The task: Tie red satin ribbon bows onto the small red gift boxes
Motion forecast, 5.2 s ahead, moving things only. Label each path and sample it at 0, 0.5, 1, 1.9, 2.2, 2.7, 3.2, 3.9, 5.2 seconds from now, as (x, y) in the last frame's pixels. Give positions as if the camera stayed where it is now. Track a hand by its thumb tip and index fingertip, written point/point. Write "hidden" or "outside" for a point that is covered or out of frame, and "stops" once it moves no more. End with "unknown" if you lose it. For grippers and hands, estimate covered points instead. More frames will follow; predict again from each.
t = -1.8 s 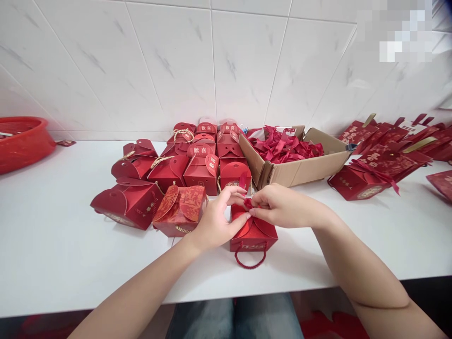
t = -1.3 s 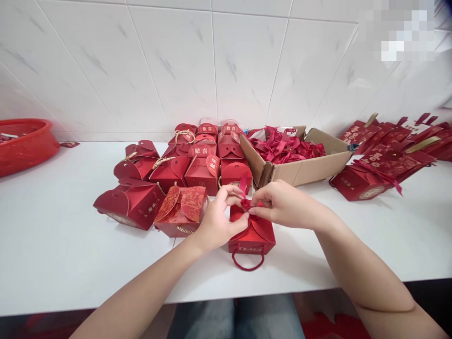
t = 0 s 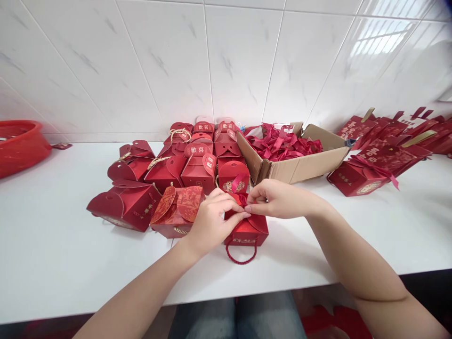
red satin ribbon bow: (242, 202) (244, 202) (242, 202) (241, 203) (242, 201) (246, 207) (247, 213) (249, 213) (252, 217)
left hand: (247, 214)/(244, 216) (242, 213)/(241, 216) (240, 214)/(237, 212) (230, 209)/(238, 213) (242, 210)/(242, 210) (237, 211)/(240, 214) (235, 213)/(239, 215) (236, 207)/(241, 208) (252, 212)/(254, 208)
right hand: (249, 212)/(261, 217) (250, 211)/(260, 217) (249, 211)/(263, 216) (248, 207)/(263, 212) (250, 207)/(260, 213) (244, 204)/(260, 211) (248, 202)/(247, 204) (264, 217)/(272, 211) (256, 206)/(265, 208)

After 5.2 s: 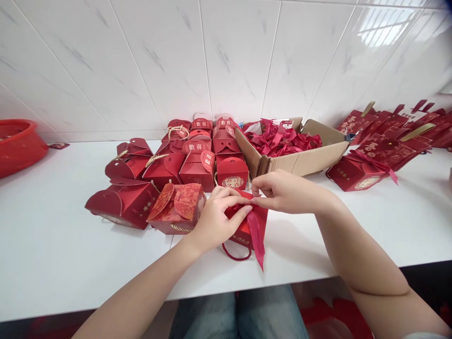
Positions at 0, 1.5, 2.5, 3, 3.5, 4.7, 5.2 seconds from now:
red satin ribbon bow: (251, 213) (250, 211) (245, 205) (248, 217) (244, 213) stops
left hand: (251, 208)/(252, 204) (243, 204)/(241, 209) (244, 209)/(240, 211) (251, 212)/(243, 210) (234, 200)/(233, 208) (234, 205)/(235, 210) (235, 198)/(238, 206)
right hand: (255, 201)/(264, 204) (266, 222)/(278, 229) (251, 202)/(259, 205) (254, 205)/(260, 210) (253, 207)/(262, 213) (246, 209)/(262, 213) (248, 210)/(261, 213)

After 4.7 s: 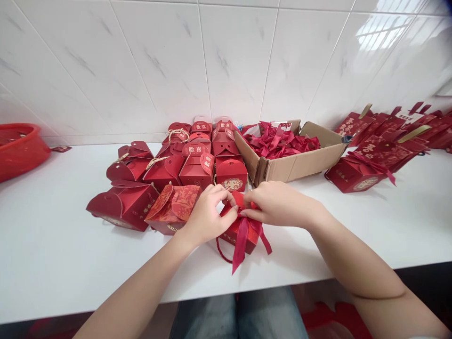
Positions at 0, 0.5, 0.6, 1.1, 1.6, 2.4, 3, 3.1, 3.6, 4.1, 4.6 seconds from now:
left hand: (233, 207)/(233, 211) (234, 200)/(237, 208) (233, 198)/(237, 203) (237, 196)/(239, 191) (241, 200)/(236, 208) (241, 203)/(241, 211) (243, 211)/(238, 215) (243, 210)/(237, 214) (246, 208)/(227, 219) (253, 225)/(240, 219) (255, 219)/(246, 218)
right hand: (245, 211)/(260, 215) (246, 211)/(259, 215) (246, 211)/(259, 215) (247, 212)/(259, 215) (247, 213)/(259, 215) (247, 213)/(258, 215) (248, 213)/(264, 213) (251, 213)/(267, 212) (256, 209)/(269, 213) (256, 209)/(266, 210) (255, 205)/(263, 207)

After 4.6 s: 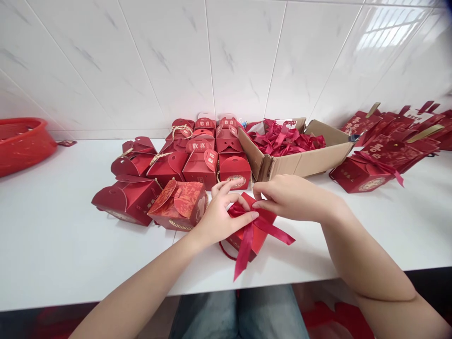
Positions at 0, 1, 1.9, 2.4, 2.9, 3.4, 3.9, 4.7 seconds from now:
left hand: (259, 216)/(249, 214) (240, 193)/(237, 207) (241, 199)/(241, 208) (250, 205)/(234, 211) (256, 216)/(229, 217) (256, 222)/(230, 218) (250, 205)/(246, 203) (253, 222)/(246, 224)
right hand: (259, 202)/(267, 204) (256, 200)/(260, 199) (249, 220)/(258, 219) (267, 209)/(273, 209) (269, 209)/(277, 212) (271, 210)/(280, 212) (269, 209)/(279, 212) (268, 209)/(279, 208)

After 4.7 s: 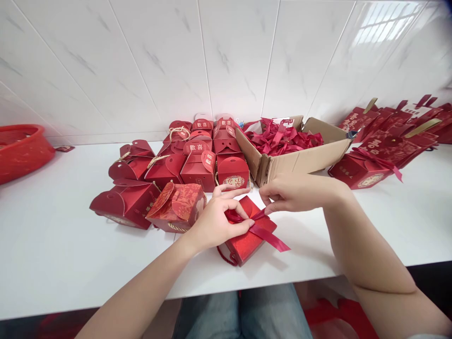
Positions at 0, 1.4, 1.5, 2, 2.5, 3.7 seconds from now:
red satin ribbon bow: (251, 222) (241, 224) (240, 223) (237, 220) (246, 221) (249, 218)
left hand: (252, 223)/(244, 225) (239, 210)/(227, 215) (239, 209)/(228, 214) (235, 206)/(229, 213) (238, 204)/(231, 207) (237, 206)/(228, 213)
right hand: (266, 209)/(278, 208) (242, 225)/(255, 223) (245, 224)/(257, 225) (255, 228)/(259, 230) (255, 220)/(264, 216) (254, 222)/(257, 204)

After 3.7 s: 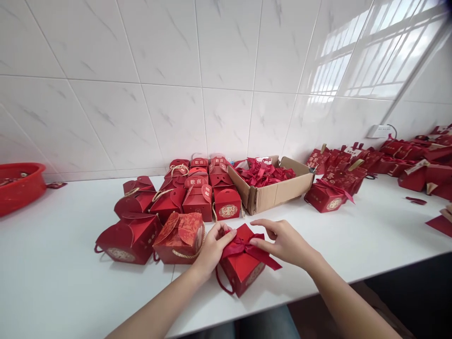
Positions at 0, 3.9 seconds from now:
red gift box with red cord handle: (242, 261) (376, 237)
red satin ribbon bow: (245, 246) (379, 218)

